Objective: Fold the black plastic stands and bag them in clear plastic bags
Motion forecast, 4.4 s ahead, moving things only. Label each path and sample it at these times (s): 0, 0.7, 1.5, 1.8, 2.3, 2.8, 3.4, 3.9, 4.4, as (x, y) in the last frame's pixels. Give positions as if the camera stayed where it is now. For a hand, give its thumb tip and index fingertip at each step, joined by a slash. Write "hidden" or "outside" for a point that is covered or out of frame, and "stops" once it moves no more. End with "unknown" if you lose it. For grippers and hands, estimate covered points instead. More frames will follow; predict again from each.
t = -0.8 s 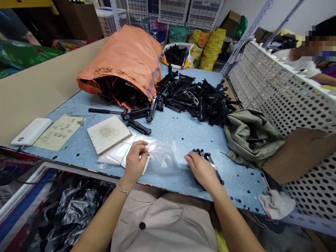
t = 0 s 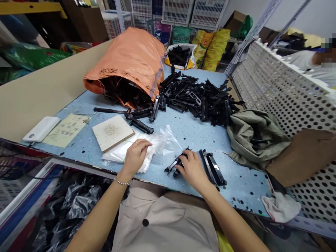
black plastic folding stand: (177, 163) (175, 166) (189, 160) (186, 161) (135, 179) hidden hidden hidden hidden
black plastic folding stand: (213, 168) (213, 168) (213, 168) (213, 168) (213, 168) (210, 165) (169, 155) (141, 141) (152, 152)
clear plastic bag: (164, 143) (169, 146) (171, 144) (176, 143) (137, 170) hidden hidden hidden hidden
clear plastic bag: hidden hidden hidden hidden hidden hidden (142, 153) (136, 155) (137, 154)
left hand: (146, 147)/(151, 146) (162, 153)/(165, 141) (160, 146)/(163, 132) (169, 154)/(173, 137) (135, 202)/(143, 188) unknown
right hand: (182, 164)/(179, 161) (175, 151)/(176, 146) (193, 168)/(189, 162) (192, 168)/(187, 168) (192, 172)/(189, 162) (212, 173)/(212, 173) (171, 163)/(169, 163) (144, 148)/(144, 149) (151, 160)/(148, 163)

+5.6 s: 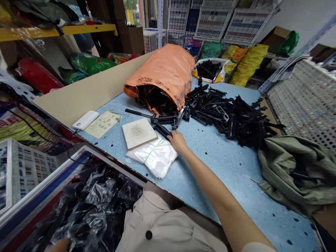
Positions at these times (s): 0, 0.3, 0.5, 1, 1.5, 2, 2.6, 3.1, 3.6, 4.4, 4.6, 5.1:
black plastic folding stand: (163, 131) (181, 139) (178, 156) (215, 171) (205, 172) (232, 171) stops
black plastic folding stand: (178, 118) (178, 118) (178, 118) (178, 118) (178, 118) (185, 131) (196, 153) (198, 170) (231, 186) stops
black plastic folding stand: (232, 126) (232, 126) (232, 126) (232, 126) (232, 126) (232, 126) (232, 126) (232, 126) (216, 147) (200, 156) (201, 152) (191, 171)
black plastic folding stand: hidden hidden hidden hidden hidden hidden hidden hidden (222, 125) (222, 125) (222, 125) (218, 130)
right hand: (169, 135)/(169, 133) (186, 144)/(182, 149) (183, 166)/(175, 171) (214, 156)/(210, 162) (191, 144)/(192, 151) (187, 130)/(184, 141) (205, 146)/(200, 154) (221, 136)/(225, 136) (232, 156)/(223, 165) (200, 175)/(201, 177) (201, 181)/(200, 184) (215, 134)/(208, 132)

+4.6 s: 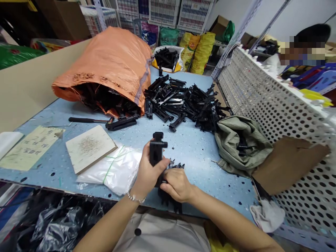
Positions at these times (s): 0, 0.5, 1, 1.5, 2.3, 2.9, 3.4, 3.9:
black plastic folding stand: (177, 203) (177, 203) (177, 203) (177, 203) (177, 203) (177, 203) (201, 193) (199, 184)
black plastic folding stand: (157, 157) (154, 178) (173, 183) stops
black plastic folding stand: (177, 122) (175, 126) (161, 166) (152, 164) (158, 179) stops
black plastic folding stand: hidden hidden (170, 116) (170, 116) (174, 125) (161, 160) (148, 172) hidden
left hand: (167, 158)/(156, 145) (157, 164)/(156, 156) (165, 153)/(166, 150) (156, 148)/(155, 142) (161, 154)/(161, 146) (164, 157)/(162, 144) (155, 162)/(153, 154) unknown
right hand: (161, 190)/(164, 189) (176, 129)/(170, 127) (168, 151)/(169, 150) (158, 175)/(161, 184) (183, 132)/(179, 135) (170, 150)/(169, 152) (197, 181)/(199, 179) (174, 192)/(174, 173)

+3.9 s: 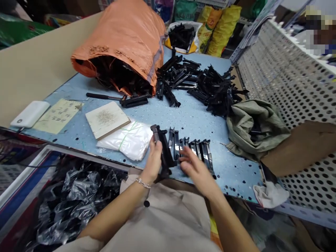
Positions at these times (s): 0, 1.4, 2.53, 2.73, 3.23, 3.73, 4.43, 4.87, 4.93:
black plastic folding stand: (174, 144) (174, 144) (171, 146) (170, 145) (159, 135) (148, 133) (135, 147) (116, 156) (107, 171)
clear plastic bag: hidden hidden hidden hidden (135, 141) (132, 142) (134, 142) (119, 151) (112, 165)
right hand: (183, 161)/(183, 146) (153, 146)/(143, 152) (174, 150)/(174, 142) (172, 150)/(174, 141) (159, 144)/(157, 143) (151, 139)/(153, 140) (144, 154)/(147, 141) (134, 166)/(133, 169) (143, 164)/(139, 165)

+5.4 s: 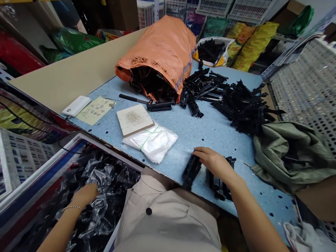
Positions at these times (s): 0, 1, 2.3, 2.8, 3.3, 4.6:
black plastic folding stand: (216, 183) (216, 183) (216, 183) (216, 183) (197, 163) (169, 154)
black plastic folding stand: (192, 170) (175, 134) (171, 152) (115, 184) hidden hidden
clear plastic bag: hidden (156, 144) (162, 143) (111, 173) hidden hidden
left hand: (107, 183)/(104, 188) (150, 141)/(150, 140) (157, 168)/(168, 157) (110, 187)/(117, 184) unknown
right hand: (201, 159)/(191, 155) (174, 143)/(171, 146) (173, 163)/(167, 164) (200, 168)/(188, 157) (204, 163)/(201, 161) (173, 162)/(170, 164)

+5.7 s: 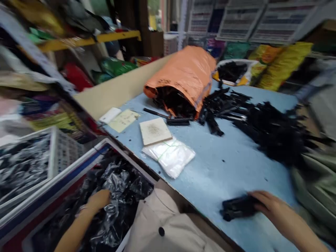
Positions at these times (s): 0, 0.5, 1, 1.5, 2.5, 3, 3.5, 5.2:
black plastic folding stand: hidden hidden (191, 154) (200, 153) (207, 156) (223, 184) (194, 164) hidden
clear plastic bag: hidden (182, 156) (176, 159) (178, 159) (180, 164) (187, 158) (197, 160) hidden
heap of black plastic stands: (273, 132) (273, 132) (273, 132) (273, 132) (273, 132) (273, 132) (273, 132) (264, 136)

